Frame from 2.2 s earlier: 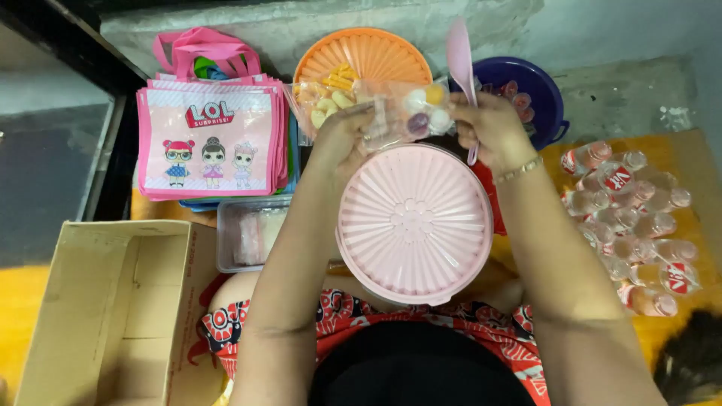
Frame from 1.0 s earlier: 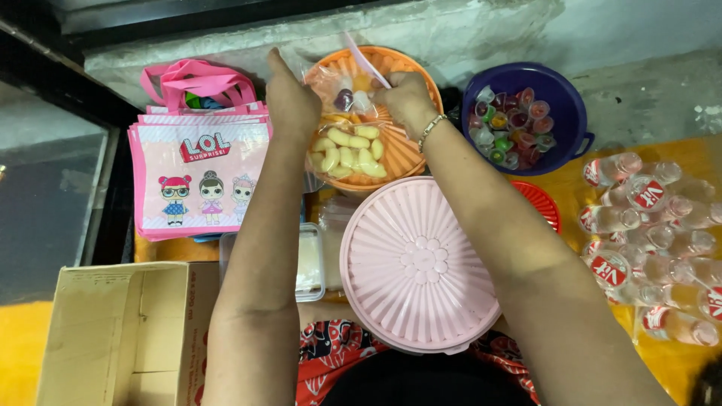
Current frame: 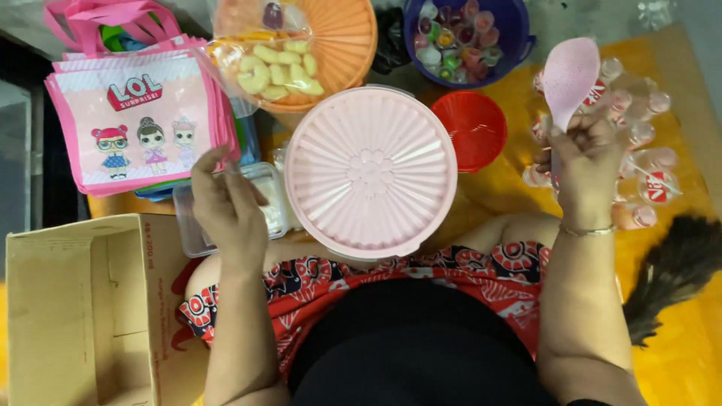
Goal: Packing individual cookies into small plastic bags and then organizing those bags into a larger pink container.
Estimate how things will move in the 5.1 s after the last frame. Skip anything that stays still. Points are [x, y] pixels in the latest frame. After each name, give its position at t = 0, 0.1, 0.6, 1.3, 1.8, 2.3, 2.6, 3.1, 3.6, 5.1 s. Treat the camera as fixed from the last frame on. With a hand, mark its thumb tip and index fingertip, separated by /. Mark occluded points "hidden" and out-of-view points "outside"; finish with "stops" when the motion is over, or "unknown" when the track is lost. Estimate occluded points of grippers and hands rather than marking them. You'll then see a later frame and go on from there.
pink plastic spoon: [564, 101] [562, 108] [538, 124] [514, 124] [559, 133] [566, 131] [510, 162] [488, 183] [490, 182] [578, 144]
small red lid: [470, 131] [470, 131] [470, 131] [467, 128] [499, 145] [502, 145] [506, 145] stops
left hand: [227, 167]/[227, 152] [263, 182]/[188, 159] [424, 265]/[392, 196] [397, 257]/[397, 208] [399, 253]/[394, 208] [403, 252]/[397, 209] [404, 255]/[397, 208] [398, 256]/[397, 216] [394, 255]/[398, 215] [470, 233]/[466, 229]
right hand: [551, 123]/[563, 130] [550, 128]/[566, 130] [509, 146]/[510, 150] [486, 142]/[500, 147] [536, 158]/[546, 160] [536, 154]/[551, 157] [506, 195]/[517, 174] [525, 187]/[520, 187] [505, 201]/[510, 181] [541, 161]/[544, 169]

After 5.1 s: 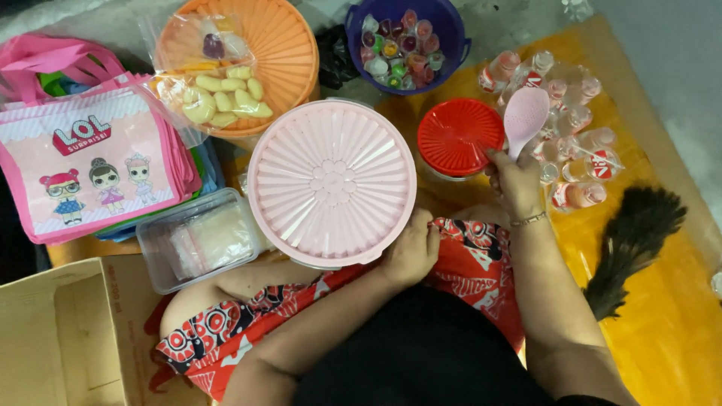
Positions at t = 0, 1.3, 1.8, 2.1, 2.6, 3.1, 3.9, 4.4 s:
pink plastic spoon: [521, 130] [581, 125] [459, 145] [420, 155] [415, 158] [354, 184] [351, 188] [349, 188]
small red lid: [460, 136] [485, 129] [388, 189] [360, 186] [353, 191] stops
left hand: [435, 226]/[431, 223] [503, 222]/[502, 213] [456, 290]/[456, 250] [388, 308]/[403, 268] [210, 287]/[213, 288] [213, 258]/[211, 259] [246, 240]/[232, 234] [241, 234]/[240, 235]
right hand: [491, 150]/[495, 157] [531, 152]/[536, 156] [435, 182]/[433, 181] [402, 186]/[412, 195] [405, 197]/[424, 164] [381, 202]/[373, 181] [374, 212]/[374, 183] [371, 213]/[372, 184]

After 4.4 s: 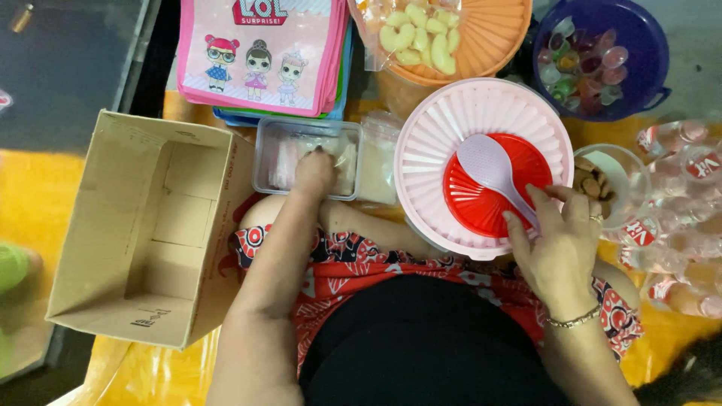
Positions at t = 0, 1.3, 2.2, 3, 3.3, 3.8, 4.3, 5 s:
small clear zip bag: hidden [450, 205] [504, 222] [507, 228] [506, 212] [500, 208] [510, 215] [544, 221]
left hand: [332, 169]/[329, 169] [387, 189]/[395, 185] [454, 195]/[415, 148] [489, 231]/[487, 223] [538, 252]/[527, 250] [520, 236]/[508, 236] [536, 246]/[529, 247] [575, 255]/[576, 247]
right hand: [512, 212]/[531, 185] [488, 234]/[482, 233] [523, 241]/[542, 247] [539, 227]/[545, 236] [520, 230]/[510, 211] [518, 220]/[515, 209] [516, 216]/[525, 208] [504, 247]/[505, 219]

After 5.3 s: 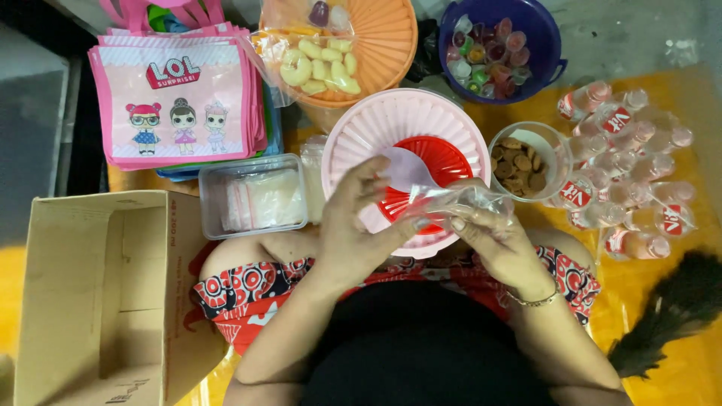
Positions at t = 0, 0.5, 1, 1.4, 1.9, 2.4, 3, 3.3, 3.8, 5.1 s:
pink plastic spoon: [415, 178] [415, 178] [415, 178] [415, 178] [415, 178] [423, 182] [511, 147] [590, 172] [566, 164] [558, 156]
small clear zip bag: [453, 208] [440, 204] [445, 213] [424, 210] [421, 229] [392, 220] [404, 230] [414, 238] [421, 243] [411, 243]
left hand: [422, 223]/[385, 162] [410, 204]/[402, 213] [426, 216]/[413, 230] [383, 181]/[406, 212] [421, 263]/[420, 188] [403, 244]/[388, 187] [416, 252]/[399, 203] [427, 257]/[412, 212] [428, 262]/[417, 214] [413, 256]/[404, 215]
right hand: [453, 224]/[438, 218] [453, 235]/[445, 220] [478, 203]/[467, 194] [457, 236]/[465, 182] [410, 254]/[406, 210] [448, 207]/[453, 183] [547, 177]/[541, 163] [607, 188]/[614, 176] [587, 184]/[580, 174] [531, 149]/[530, 148]

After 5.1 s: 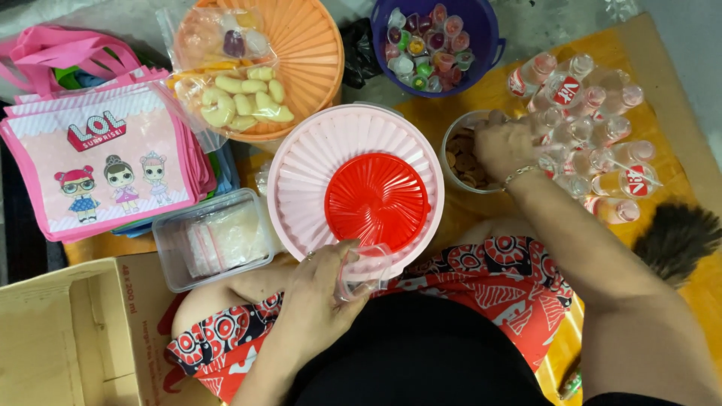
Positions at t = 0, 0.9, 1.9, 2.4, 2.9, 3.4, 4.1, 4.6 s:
pink plastic spoon: [513, 138] [518, 153] [445, 220] [400, 214] [438, 204] [495, 157] [531, 184] [516, 181]
small clear zip bag: [365, 273] [369, 274] [418, 234] [374, 226] [373, 238] [395, 204] [411, 212] [401, 205]
small brown cookie: hidden hidden [420, 231] [389, 249] [356, 269] [375, 247] [368, 262] [362, 246]
left hand: [370, 287]/[354, 245] [374, 288]/[360, 247] [413, 248]/[392, 204] [406, 238]/[358, 190] [382, 251]/[387, 217] [371, 233]/[385, 225] [373, 247]/[355, 257] [358, 236]/[364, 249]
right hand: [486, 135]/[486, 133] [481, 139]/[502, 145] [430, 227]/[479, 226] [391, 260]/[365, 209] [404, 230]/[393, 210] [442, 186]/[438, 155] [463, 213]/[459, 193] [450, 209]/[448, 199]

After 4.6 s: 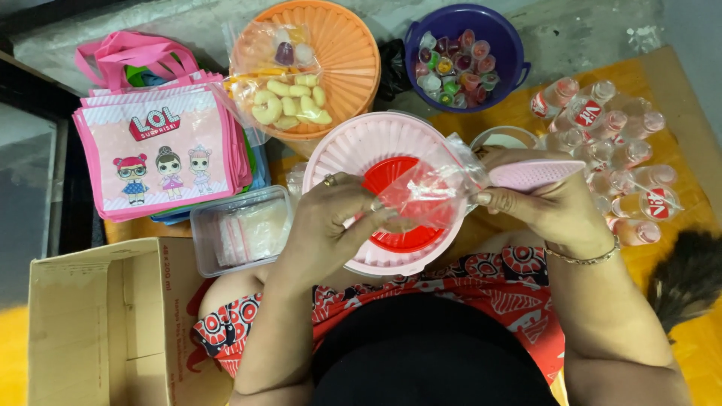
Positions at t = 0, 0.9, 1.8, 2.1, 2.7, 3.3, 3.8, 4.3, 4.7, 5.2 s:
pink plastic spoon: [541, 174] [552, 165] [519, 158] [517, 157] [516, 159] [516, 157] [521, 157] [536, 153] [477, 164] [428, 161]
small clear zip bag: [434, 192] [394, 215] [394, 221] [395, 221] [396, 222] [399, 222] [402, 225] [423, 216] [421, 202] [408, 215]
small brown cookie: hidden hidden hidden hidden hidden hidden hidden [500, 155] [430, 178] [412, 241]
left hand: [396, 213]/[399, 228] [413, 239]/[390, 182] [409, 244]/[393, 190] [411, 244]/[395, 191] [415, 241]/[396, 195] [414, 240]/[397, 196] [417, 243]/[400, 197] [441, 233]/[414, 188] [443, 210]/[407, 182] [433, 196]/[388, 197]
right hand: [478, 200]/[476, 191] [556, 192]/[554, 149] [507, 175]/[532, 161] [504, 172]/[530, 158] [508, 184]/[531, 155] [508, 164]/[531, 159] [513, 161]/[537, 158] [515, 163]/[544, 164] [447, 186]/[508, 171] [410, 187]/[455, 160]

